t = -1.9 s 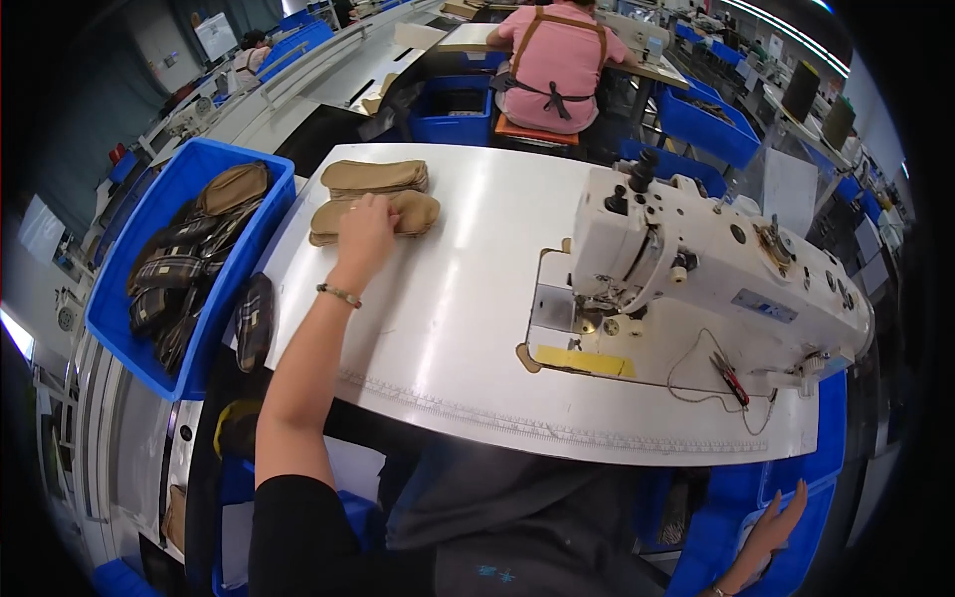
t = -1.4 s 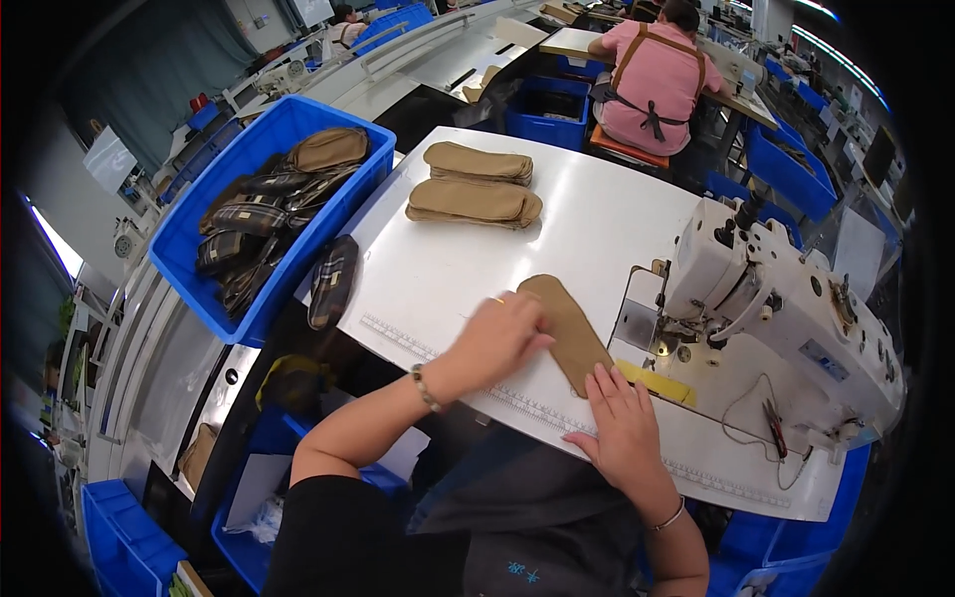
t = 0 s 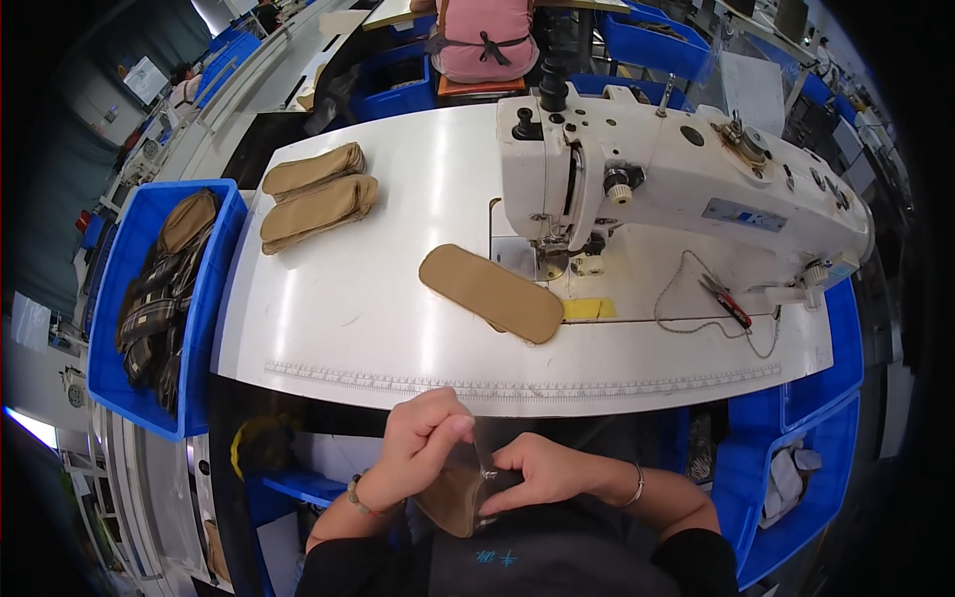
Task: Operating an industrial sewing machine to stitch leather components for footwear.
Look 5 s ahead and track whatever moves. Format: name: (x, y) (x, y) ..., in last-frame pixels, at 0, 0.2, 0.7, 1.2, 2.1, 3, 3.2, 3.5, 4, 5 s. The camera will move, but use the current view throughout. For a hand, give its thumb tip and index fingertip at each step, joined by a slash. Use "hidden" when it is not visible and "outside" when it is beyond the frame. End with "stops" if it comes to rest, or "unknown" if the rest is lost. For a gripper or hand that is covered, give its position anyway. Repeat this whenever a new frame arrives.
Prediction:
tan oval leather piece: (491, 293) (491, 293) (481, 290) (407, 270) (422, 266) stops
dark plaid fabric upper: (455, 481) (486, 434) (424, 426) (470, 313) (457, 307) (461, 318) (467, 316) (473, 317) (471, 318) (473, 306)
left hand: (468, 417)/(465, 429) (482, 452)/(473, 438) (433, 389)/(431, 394) (519, 277)/(512, 283) (545, 277)/(516, 280) (523, 297)/(520, 292) (524, 293)/(523, 289) (523, 290)/(523, 287) (518, 290)/(520, 284) (514, 269)/(516, 252)
right hand: (483, 509)/(489, 492) (483, 458)/(494, 438) (537, 389)/(534, 320) (522, 366)/(526, 328) (538, 328)/(539, 323) (539, 338)/(530, 320) (540, 345)/(532, 326) (540, 349)/(533, 331) (544, 349)/(537, 329) (551, 328)/(540, 302)

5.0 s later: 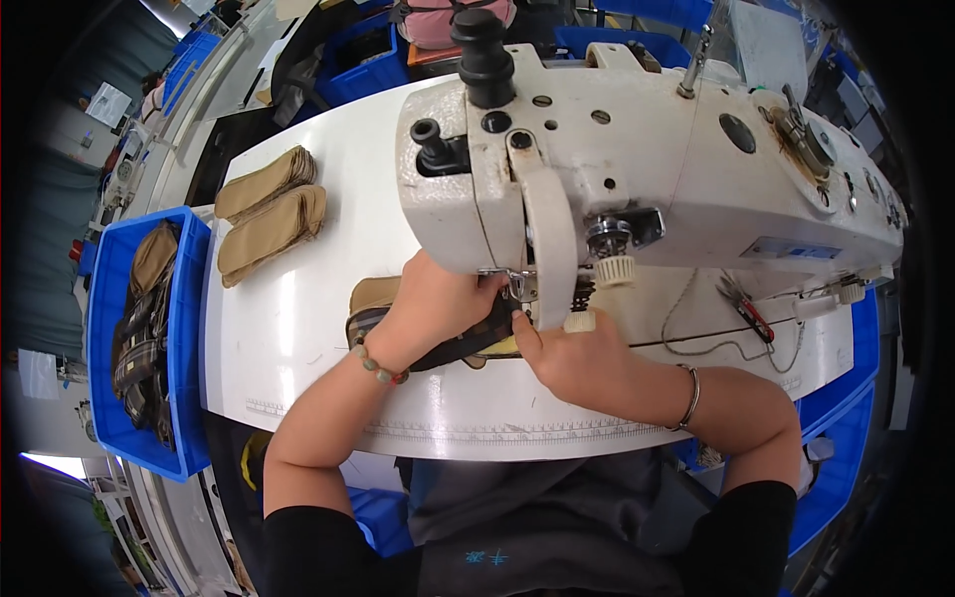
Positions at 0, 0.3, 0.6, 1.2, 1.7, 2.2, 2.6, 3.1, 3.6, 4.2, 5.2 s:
tan oval leather piece: (378, 291) (379, 268) (384, 258) (380, 260) (380, 261) (378, 275) stops
dark plaid fabric upper: (445, 340) (445, 317) (440, 310) (438, 309) (378, 297) (376, 310) (371, 300) (374, 301) (376, 298) (371, 303) (372, 311)
left hand: (495, 281)/(497, 260) (493, 257)/(511, 226) (498, 246)/(512, 219) (498, 244)/(508, 213) (494, 301)/(503, 279) (493, 298)/(493, 283) (492, 296)/(491, 282) (492, 299)/(490, 282) (497, 298)/(502, 275) (493, 294)/(501, 274) (486, 297)/(484, 295)
right hand: (542, 350)/(527, 321) (536, 323)/(520, 298) (535, 311)/(532, 298) (540, 315)/(525, 298) (541, 326)/(548, 313) (537, 324)/(537, 312) (535, 326)/(529, 315) (542, 334)/(520, 308) (536, 306)/(542, 309) (547, 334)/(534, 311) (541, 348)/(545, 343)

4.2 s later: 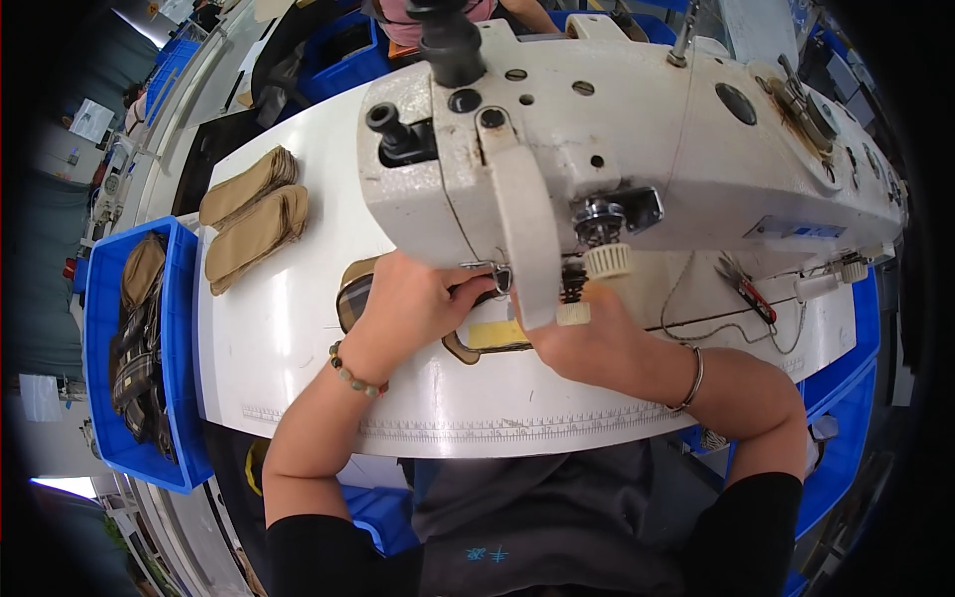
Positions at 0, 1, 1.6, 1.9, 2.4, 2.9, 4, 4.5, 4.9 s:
tan oval leather piece: (360, 270) (361, 276) (354, 299) (358, 287) hidden hidden (427, 382) (427, 381) (450, 417)
dark plaid fabric upper: (358, 301) (359, 310) (358, 322) (361, 316) (443, 369) (440, 369) (474, 375) (466, 374) (486, 381)
left hand: (483, 286)/(490, 265) (476, 290)/(473, 288) (478, 286)/(465, 273) (472, 279)/(460, 281) (484, 277)/(480, 265) (488, 279)/(476, 254) (482, 273)/(460, 261) (475, 274)/(456, 269) (475, 328)/(500, 303)
right hand: (542, 324)/(527, 301) (536, 339)/(540, 333) (530, 341)/(537, 337) (526, 337)/(534, 333) (531, 337)/(538, 333) (514, 339)/(505, 323) (523, 336)/(522, 325) (518, 377)/(526, 368) (530, 384)/(532, 366)

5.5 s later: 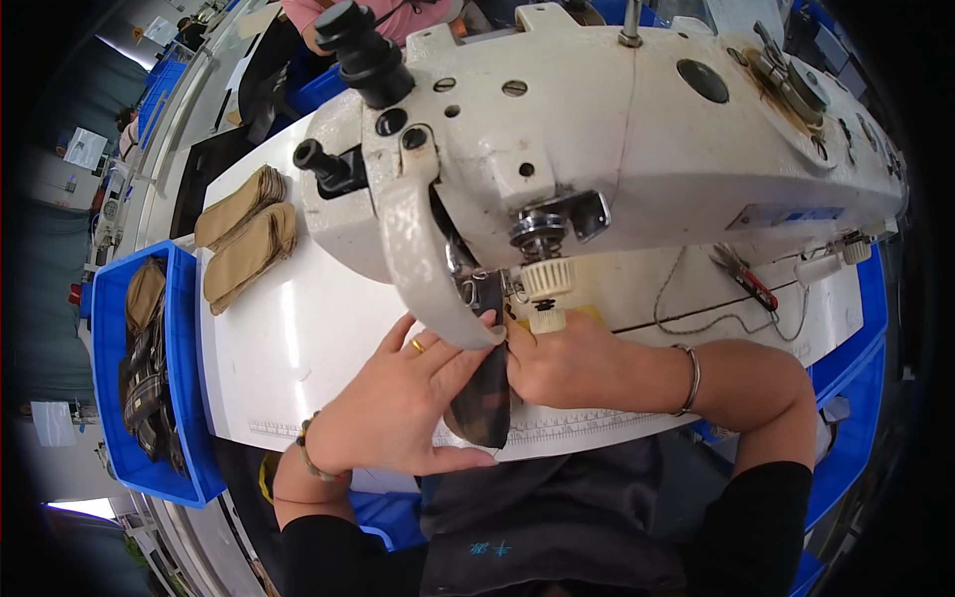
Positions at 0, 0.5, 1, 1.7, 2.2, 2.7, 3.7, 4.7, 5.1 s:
dark plaid fabric upper: (483, 373) (486, 347) (490, 328) (475, 302) (487, 348) (468, 348) (453, 327) (483, 303) (469, 286)
left hand: (479, 418)/(493, 339) (477, 411)/(496, 344) (479, 395)/(496, 335) (470, 369)/(495, 333) (473, 351)/(496, 314) (452, 327)/(465, 306) (477, 346)/(471, 310) (479, 321)/(480, 293) (434, 295)/(389, 265)
right hand: (526, 367)/(533, 360) (523, 423)/(533, 409) (520, 421)/(531, 411) (519, 395)/(529, 386) (516, 371)/(527, 371) (515, 342)/(518, 332) (514, 335)/(517, 328) (525, 319)/(522, 312) (548, 300)/(515, 295)

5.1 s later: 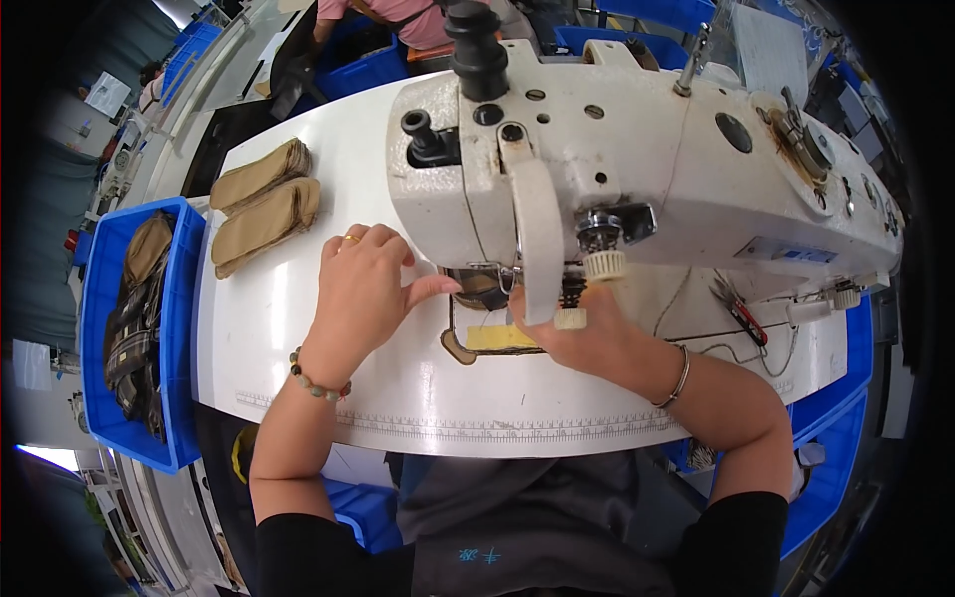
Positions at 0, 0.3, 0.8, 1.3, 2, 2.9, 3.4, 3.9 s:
dark plaid fabric upper: (479, 288) (489, 282) (488, 287) (497, 297) (492, 300) hidden hidden (497, 300)
left hand: (450, 289)/(409, 255) (489, 310)/(476, 286) (475, 313)/(482, 286) (491, 314)/(500, 288) (495, 313)/(496, 288) (485, 306)/(493, 290) (479, 307)/(485, 288) (497, 305)/(497, 279)
right hand: (552, 312)/(522, 302) (522, 303)/(516, 292) (523, 316)/(525, 312) (525, 315)/(520, 308) (534, 344)/(516, 316) (528, 344)/(513, 315) (532, 350)/(531, 341) (534, 334)/(527, 316)

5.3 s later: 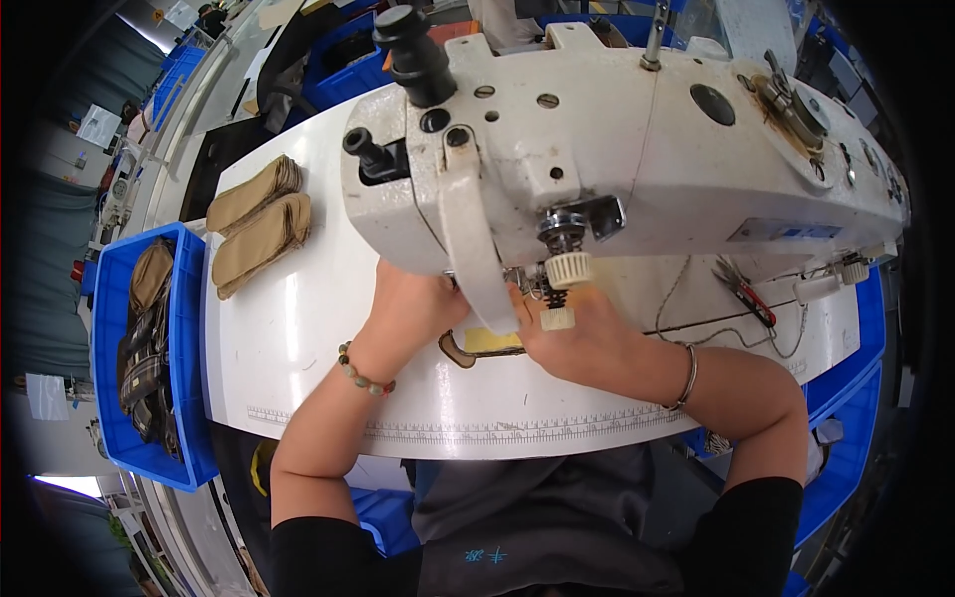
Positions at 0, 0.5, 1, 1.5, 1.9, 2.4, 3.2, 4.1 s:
dark plaid fabric upper: hidden (364, 273) (365, 282) (368, 295) (368, 297) (366, 286) (412, 293) (389, 291)
left hand: (480, 280)/(478, 243) (473, 282)/(467, 259) (465, 272)/(456, 271) (488, 272)/(462, 273) (492, 266)/(468, 264) (472, 330)/(481, 302) (441, 275)/(461, 256) (474, 323)/(506, 296)
right hand: (533, 341)/(541, 336) (534, 344)/(545, 340) (520, 354)/(500, 326) (522, 369)/(506, 341) (526, 364)/(504, 331) (513, 353)/(510, 340) (510, 309)/(486, 289) (509, 347)/(509, 344)

